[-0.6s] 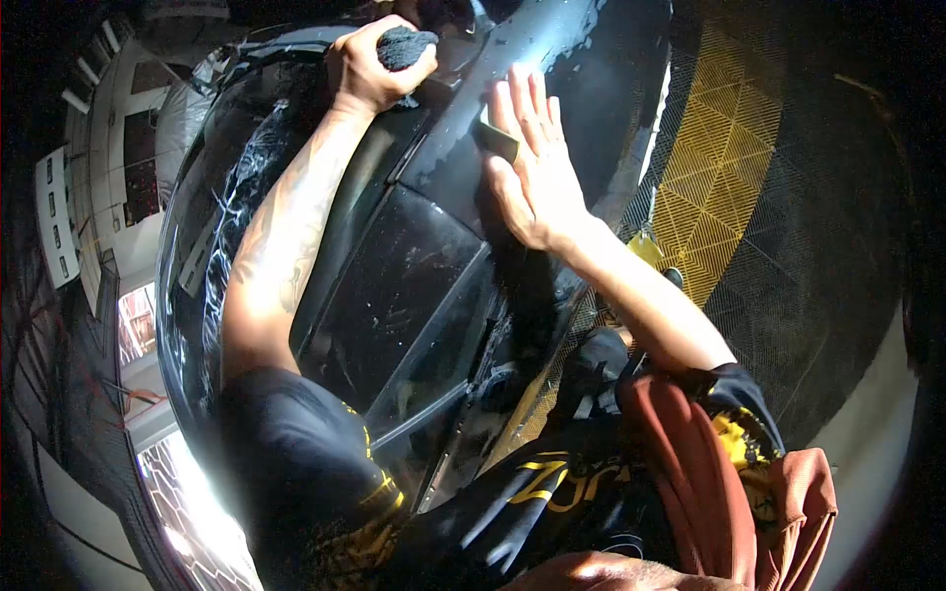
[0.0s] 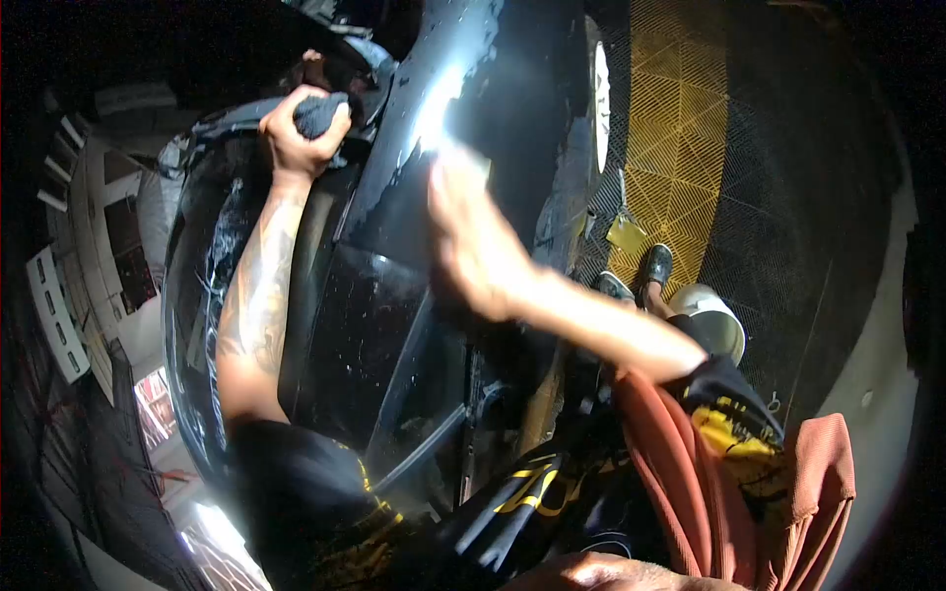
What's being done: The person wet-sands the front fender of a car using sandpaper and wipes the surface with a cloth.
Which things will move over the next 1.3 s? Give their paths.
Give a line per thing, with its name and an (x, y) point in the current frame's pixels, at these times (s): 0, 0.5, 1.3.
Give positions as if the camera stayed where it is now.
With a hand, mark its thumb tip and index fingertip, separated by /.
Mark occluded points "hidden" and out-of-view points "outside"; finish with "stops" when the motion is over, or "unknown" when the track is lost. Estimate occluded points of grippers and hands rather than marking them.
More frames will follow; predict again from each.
small sandpaper piece: (464, 163) (502, 104) (518, 55)
right hand: (448, 245)/(437, 173) (466, 170)/(474, 107) (505, 111)/(485, 71)

